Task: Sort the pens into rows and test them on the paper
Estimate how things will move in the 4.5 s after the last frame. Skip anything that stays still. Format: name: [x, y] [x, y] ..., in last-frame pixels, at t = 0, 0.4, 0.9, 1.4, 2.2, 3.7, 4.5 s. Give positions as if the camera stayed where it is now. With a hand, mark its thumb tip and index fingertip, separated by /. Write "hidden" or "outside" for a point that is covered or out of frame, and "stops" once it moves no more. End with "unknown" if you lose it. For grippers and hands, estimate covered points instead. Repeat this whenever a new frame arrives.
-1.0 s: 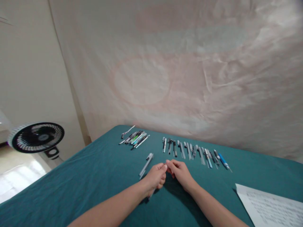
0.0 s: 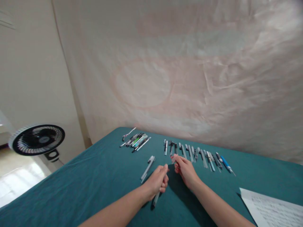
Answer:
frosted translucent pen barrel: [160, 189] [160, 186] [160, 183] [161, 174] [162, 161] stops
clear pen cap: [173, 161] [159, 158] [159, 158] stops
left hand: [167, 164]/[169, 171] [164, 166]/[164, 169] [161, 164]/[163, 167] [157, 157]/[158, 159] [164, 162]/[165, 161] [163, 162]/[164, 163] [163, 161]/[164, 163]
right hand: [174, 156]/[171, 160] [159, 155]/[160, 157] [161, 155]/[161, 157] [167, 172]/[164, 183] [176, 168]/[172, 178] [174, 170]/[172, 177] [174, 170]/[171, 177]

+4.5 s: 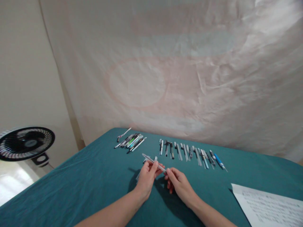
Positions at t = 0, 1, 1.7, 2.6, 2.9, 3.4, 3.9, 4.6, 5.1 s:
frosted translucent pen barrel: [154, 163] [154, 163] [149, 157] [157, 168] [156, 167] [155, 165] [153, 173] stops
thin ink refill: hidden hidden [160, 170] [169, 161] [169, 161] [168, 162] [157, 162] [148, 178] [149, 179]
left hand: [157, 162]/[158, 164] [157, 163]/[158, 164] [152, 158]/[153, 159] [159, 173]/[159, 165] [158, 172]/[158, 164] [158, 167]/[157, 163] [154, 152]/[157, 157] [156, 165]/[156, 162] [155, 166]/[156, 162]
right hand: [168, 170]/[166, 178] [166, 173]/[166, 179] [166, 176]/[166, 181] [173, 167]/[174, 173] [173, 167]/[173, 173] [173, 167]/[172, 174] [166, 177]/[167, 182] [165, 179]/[164, 182] [164, 179]/[163, 182]

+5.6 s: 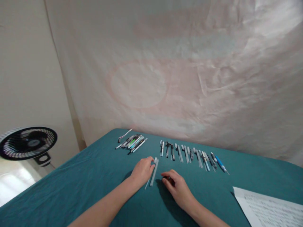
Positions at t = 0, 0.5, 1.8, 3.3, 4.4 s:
white pen barrel: [140, 145] [140, 145] [142, 146] [168, 195] [165, 196]
clear pen cap: hidden hidden hidden [173, 170] [164, 162]
left hand: [154, 165]/[155, 162] [143, 153]/[143, 152] [140, 149]/[140, 149] [173, 175]/[173, 178] [168, 176]/[171, 176]
right hand: [165, 179]/[161, 177] [155, 163]/[152, 163] [164, 185]/[159, 188] [175, 167]/[174, 173] [165, 159]/[166, 164]

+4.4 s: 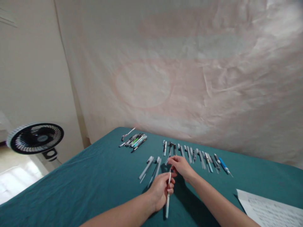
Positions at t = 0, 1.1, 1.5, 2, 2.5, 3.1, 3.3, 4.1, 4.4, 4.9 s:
white pen barrel: [169, 194] [169, 193] [170, 187] stops
right hand: [169, 159]/[169, 163] [170, 166]/[173, 174] [176, 164]/[174, 169] [175, 165]/[175, 171] [177, 164]/[174, 169] [178, 162]/[172, 167] [176, 164]/[176, 171] [178, 160]/[175, 160] [167, 168]/[167, 167] [164, 167]/[165, 168]

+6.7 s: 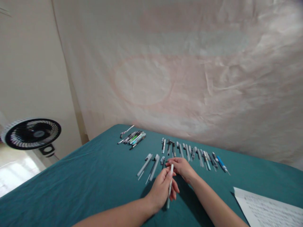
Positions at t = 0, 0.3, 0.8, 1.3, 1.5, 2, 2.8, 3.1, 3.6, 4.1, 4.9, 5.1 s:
white pen barrel: [170, 186] [169, 183] [172, 165] [167, 172] [166, 165] stops
thin ink refill: [165, 166] [164, 168] [163, 172] [162, 175] hidden hidden hidden hidden hidden hidden hidden hidden
black pen with gold trim: [136, 143] [136, 143] [136, 143] [136, 143] [136, 143] [142, 141] [162, 145] [180, 162] [178, 185] [174, 183] [171, 191] [171, 191]
black pen cap: hidden hidden hidden hidden hidden hidden [164, 139] [179, 156] [174, 163] [173, 163] [171, 163] [170, 163]
left hand: [172, 170]/[175, 176] [169, 167]/[172, 173] [166, 164]/[169, 169] [141, 144]/[142, 140] [137, 148]/[141, 144] [138, 148]/[140, 146] [151, 149]/[154, 148] [171, 166]/[171, 164] [174, 167]/[176, 174] [173, 168]/[175, 175] [174, 175]/[177, 179] [173, 175]/[177, 179]
right hand: [169, 161]/[168, 161] [171, 160]/[170, 162] [176, 153]/[177, 156] [170, 159]/[170, 160] [170, 161]/[170, 160] [171, 162]/[170, 161] [174, 156]/[172, 159] [184, 151]/[178, 154] [173, 159]/[174, 167] [175, 157]/[174, 165] [171, 158]/[172, 160] [172, 162]/[172, 161]

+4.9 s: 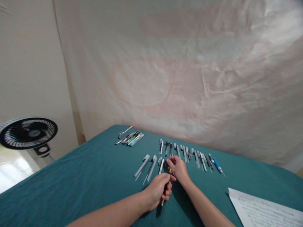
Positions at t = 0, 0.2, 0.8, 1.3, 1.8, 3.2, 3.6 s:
right hand: [168, 160]/[169, 161] [168, 163]/[169, 162] [168, 165]/[170, 170] [170, 167]/[169, 171] [173, 163]/[172, 165] [173, 161]/[171, 162] [176, 157]/[174, 156]

